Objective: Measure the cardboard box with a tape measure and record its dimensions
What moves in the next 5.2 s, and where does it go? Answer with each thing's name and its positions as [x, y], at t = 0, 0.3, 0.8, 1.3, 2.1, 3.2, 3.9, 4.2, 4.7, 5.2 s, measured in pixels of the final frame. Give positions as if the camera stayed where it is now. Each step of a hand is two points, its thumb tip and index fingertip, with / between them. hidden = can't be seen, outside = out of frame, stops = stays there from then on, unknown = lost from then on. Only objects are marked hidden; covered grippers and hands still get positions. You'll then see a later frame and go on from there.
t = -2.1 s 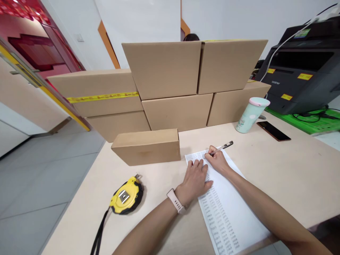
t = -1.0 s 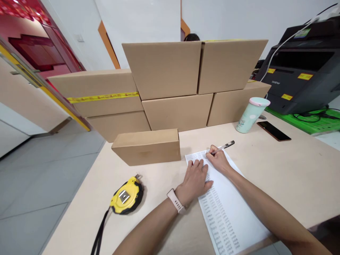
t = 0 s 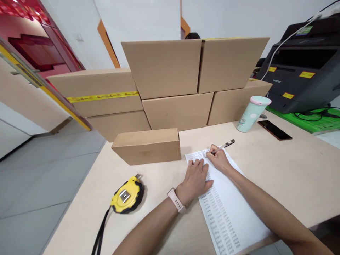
yellow and black tape measure: [127, 196] [127, 196] [127, 196] [127, 196] [127, 196] [131, 197] [56, 249] [121, 239] [71, 205] [67, 207]
small cardboard box with shipping label: [148, 147] [148, 147] [148, 147] [148, 147] [148, 147] [148, 147] [149, 189] [150, 192] stops
black pen: [223, 147] [223, 147] [223, 146] [223, 147] [223, 147] [194, 189] stops
left hand: [214, 182]/[208, 166] [214, 182]/[209, 167] [214, 182]/[208, 167] [214, 181]/[208, 167] [214, 182]/[208, 167] [131, 218]/[122, 187] outside/[72, 234] outside/[124, 223] [54, 204]/[77, 203] [51, 201]/[70, 205]
right hand: [208, 153]/[212, 155] [209, 153]/[213, 154] [209, 153]/[213, 154] [209, 153]/[213, 154] [209, 153]/[214, 155] [176, 150]/[175, 132] [170, 198]/[156, 201] [159, 207]/[158, 212] [192, 155]/[197, 159] [183, 164]/[188, 168]

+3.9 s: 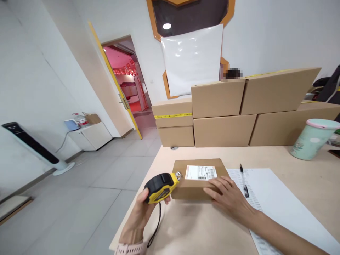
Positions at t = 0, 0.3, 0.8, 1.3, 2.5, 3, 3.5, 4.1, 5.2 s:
yellow and black tape measure: [160, 187] [189, 197] [160, 172] [154, 174] [153, 173] [153, 174] [153, 176] [216, 236] [215, 231]
left hand: [150, 188]/[165, 184] [183, 202]/[190, 189] [155, 168]/[159, 173] [149, 168]/[152, 176] [147, 166]/[151, 171] [147, 166]/[151, 173] [145, 169]/[151, 173] outside/[220, 210] unknown
right hand: [215, 194]/[205, 190] [213, 187]/[211, 193] [237, 162]/[240, 167] [227, 169]/[230, 176] [225, 172]/[229, 180] [225, 172]/[229, 180] [231, 169]/[233, 172] [208, 155]/[208, 157] [201, 161]/[202, 163]

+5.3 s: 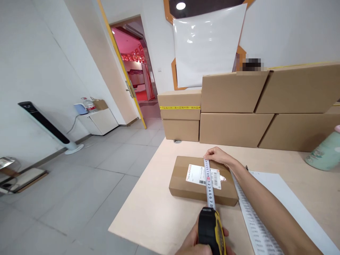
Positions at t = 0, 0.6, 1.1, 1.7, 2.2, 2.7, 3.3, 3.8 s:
yellow and black tape measure: [211, 230] [213, 237] [213, 239] [209, 237] [209, 238] [209, 238] [164, 223] [156, 194]
small cardboard box with shipping label: [202, 181] [202, 181] [202, 181] [202, 181] [202, 181] [202, 181] [202, 181] [203, 173]
left hand: [212, 251]/[220, 226] [213, 251]/[222, 225] [216, 252]/[217, 211] [210, 245]/[215, 213] [208, 247]/[210, 206] [209, 247]/[211, 208] [155, 238]/[166, 196] [151, 201]/[159, 174]
right hand: [204, 158]/[206, 160] [204, 159]/[207, 160] [204, 159]/[207, 160] [204, 159]/[206, 160] [204, 159]/[207, 160] [204, 159]/[207, 160] [238, 168]/[235, 170] [237, 192]/[240, 192]

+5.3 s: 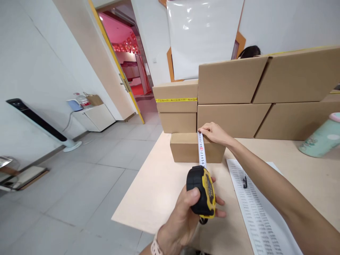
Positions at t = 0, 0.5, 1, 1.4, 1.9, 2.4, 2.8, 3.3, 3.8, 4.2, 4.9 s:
yellow and black tape measure: [201, 191] [207, 199] [206, 199] [206, 200] [195, 208] [202, 215] [186, 183] [186, 180] [182, 178] stops
black pen: [244, 178] [244, 178] [244, 178] [244, 178] [244, 178] [244, 178] [245, 170] [280, 160] [285, 167] [282, 158] [276, 157]
left hand: [198, 189]/[211, 179] [205, 200]/[216, 184] [204, 200]/[215, 184] [204, 201]/[215, 184] [201, 243]/[197, 177] [197, 235]/[207, 184] [182, 194]/[193, 166] [187, 188]/[197, 164] [264, 199]/[254, 173] stops
right hand: [201, 130]/[199, 135] [200, 129]/[199, 137] [202, 125]/[198, 134] [202, 125]/[198, 134] [214, 130]/[214, 128] [224, 187]/[220, 188] [240, 167]/[239, 164] [265, 156]/[268, 157] [253, 160]/[254, 161] [251, 158]/[260, 164] [251, 160]/[258, 166]

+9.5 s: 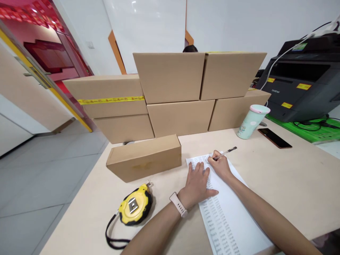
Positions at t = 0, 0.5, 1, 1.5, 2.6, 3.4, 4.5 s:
yellow and black tape measure: [135, 205] [135, 205] [135, 205] [137, 207] [128, 253] [54, 226] [45, 234]
black pen: [224, 154] [227, 156] [209, 178] stops
left hand: [220, 194]/[210, 170] [220, 194]/[210, 170] [194, 230]/[188, 192] [134, 229]/[131, 196] outside/[124, 226] [33, 221]/[57, 213] [1, 244]/[45, 234]
right hand: [210, 158]/[215, 161] [211, 154]/[213, 157] [213, 157]/[208, 149] [156, 164]/[154, 142] [168, 218]/[164, 227] [187, 169]/[192, 173] [184, 173]/[188, 177]

